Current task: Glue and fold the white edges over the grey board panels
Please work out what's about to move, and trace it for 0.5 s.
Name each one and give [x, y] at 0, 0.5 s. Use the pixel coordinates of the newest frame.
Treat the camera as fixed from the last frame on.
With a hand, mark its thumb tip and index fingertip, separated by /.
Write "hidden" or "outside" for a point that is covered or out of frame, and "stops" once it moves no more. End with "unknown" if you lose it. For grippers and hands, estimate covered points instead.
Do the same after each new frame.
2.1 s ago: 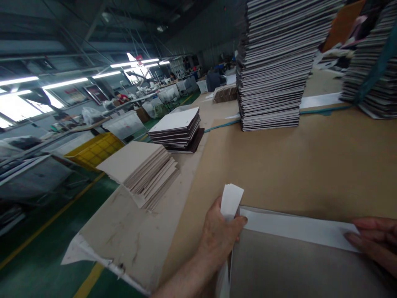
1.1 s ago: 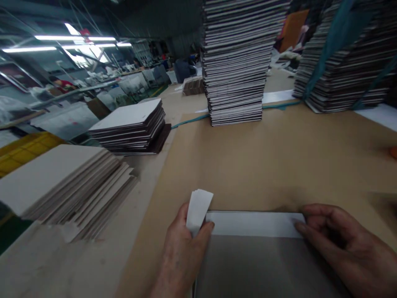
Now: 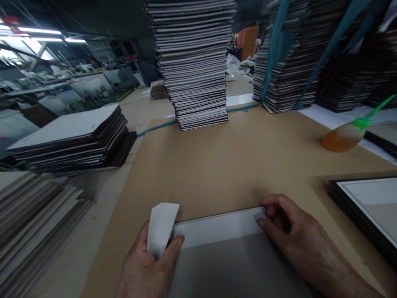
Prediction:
grey board panel with dark brown back: [231, 265] [234, 279]
left hand: [179, 230]/[167, 226] [171, 236]/[172, 237]
right hand: [261, 217]/[263, 208] [262, 221]/[259, 219]

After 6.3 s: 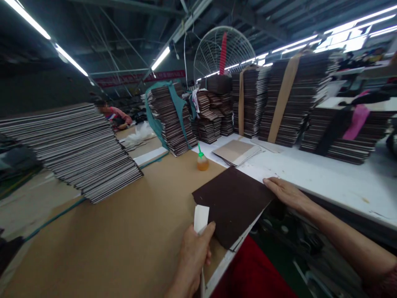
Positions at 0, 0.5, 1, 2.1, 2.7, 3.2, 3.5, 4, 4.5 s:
bundle of white paper strips: [201, 220] [201, 218] [202, 218] [200, 220] [185, 223] [169, 225] [135, 229] [136, 250] [143, 247]
grey board panel with dark brown back: [233, 201] [232, 200] [234, 202] [232, 202] [224, 201] [215, 199] [193, 192] [185, 212] [184, 211]
stack of dark brown panels: [233, 206] [232, 205] [234, 206] [233, 206] [225, 202] [217, 197] [193, 188] [185, 207] [184, 206]
right hand: [264, 180]/[265, 188] [255, 176]/[256, 185] [248, 170]/[253, 182] [249, 179]/[254, 184] unknown

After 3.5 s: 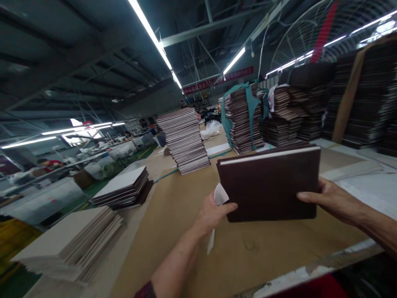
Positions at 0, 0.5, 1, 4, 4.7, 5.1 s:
bundle of white paper strips: [220, 197] [216, 212] [219, 213] hidden hidden [263, 207]
grey board panel with dark brown back: [270, 187] [256, 203] [255, 202] [87, 217] stops
stack of dark brown panels: [270, 184] [256, 198] [254, 198] [89, 221] stops
left hand: [239, 207]/[235, 191] [232, 216]/[228, 202] [229, 214]/[224, 199] unknown
right hand: [298, 193]/[292, 177] [284, 203]/[275, 186] [278, 200]/[272, 185] [141, 234]/[144, 237] [317, 194]/[321, 205] [351, 198]/[353, 203]

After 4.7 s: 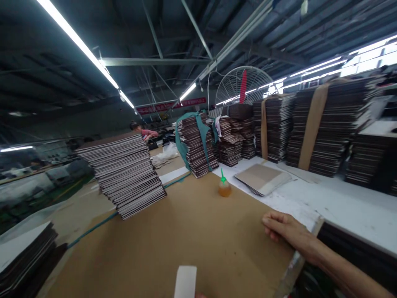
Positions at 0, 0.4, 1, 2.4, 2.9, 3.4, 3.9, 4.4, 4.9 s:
bundle of white paper strips: hidden [221, 248] [241, 190] [246, 184] [238, 232] outside outside outside outside
stack of white-edged grey panels: [262, 180] [262, 180] [262, 180] [269, 180] [277, 226] outside [226, 297] [220, 296] [220, 296]
white-edged grey board panel: [262, 178] [262, 178] [262, 178] [269, 179] [278, 223] [230, 291] [234, 287] [234, 285] [217, 259]
right hand: [260, 219]/[266, 228] [282, 213]/[285, 216] [276, 164]/[277, 164] unknown

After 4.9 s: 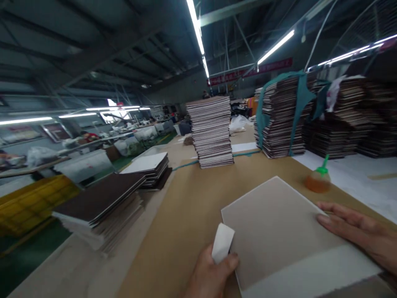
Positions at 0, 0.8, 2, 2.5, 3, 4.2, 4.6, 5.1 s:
bundle of white paper strips: [222, 243] [197, 198] hidden [206, 234] [195, 201] [239, 257] [248, 256] [225, 241]
white-edged grey board panel: [288, 238] [220, 189] [218, 184] stops
white-edged grey board panel: hidden [308, 262] [325, 275] [261, 219] [223, 195] [223, 192] stops
white-edged grey board panel: hidden hidden hidden [306, 269] [306, 269] [306, 269] [318, 272] [323, 272]
left hand: [239, 255]/[233, 249] [205, 204]/[204, 204] unknown
right hand: [320, 214]/[309, 211] [261, 191]/[261, 192] [383, 267]/[373, 267] [289, 198]/[287, 201] [242, 191]/[243, 193] [358, 250]/[354, 248] [375, 278]/[358, 270] [382, 272]/[371, 274]

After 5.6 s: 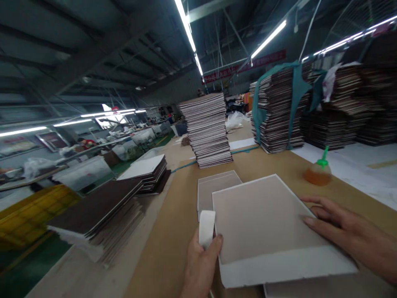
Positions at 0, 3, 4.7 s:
bundle of white paper strips: [207, 229] [186, 222] hidden
white-edged grey board panel: [270, 229] [220, 189] [220, 189]
white-edged grey board panel: [304, 289] [233, 221] [219, 220]
left hand: [222, 233]/[217, 228] [200, 228]/[197, 225] unknown

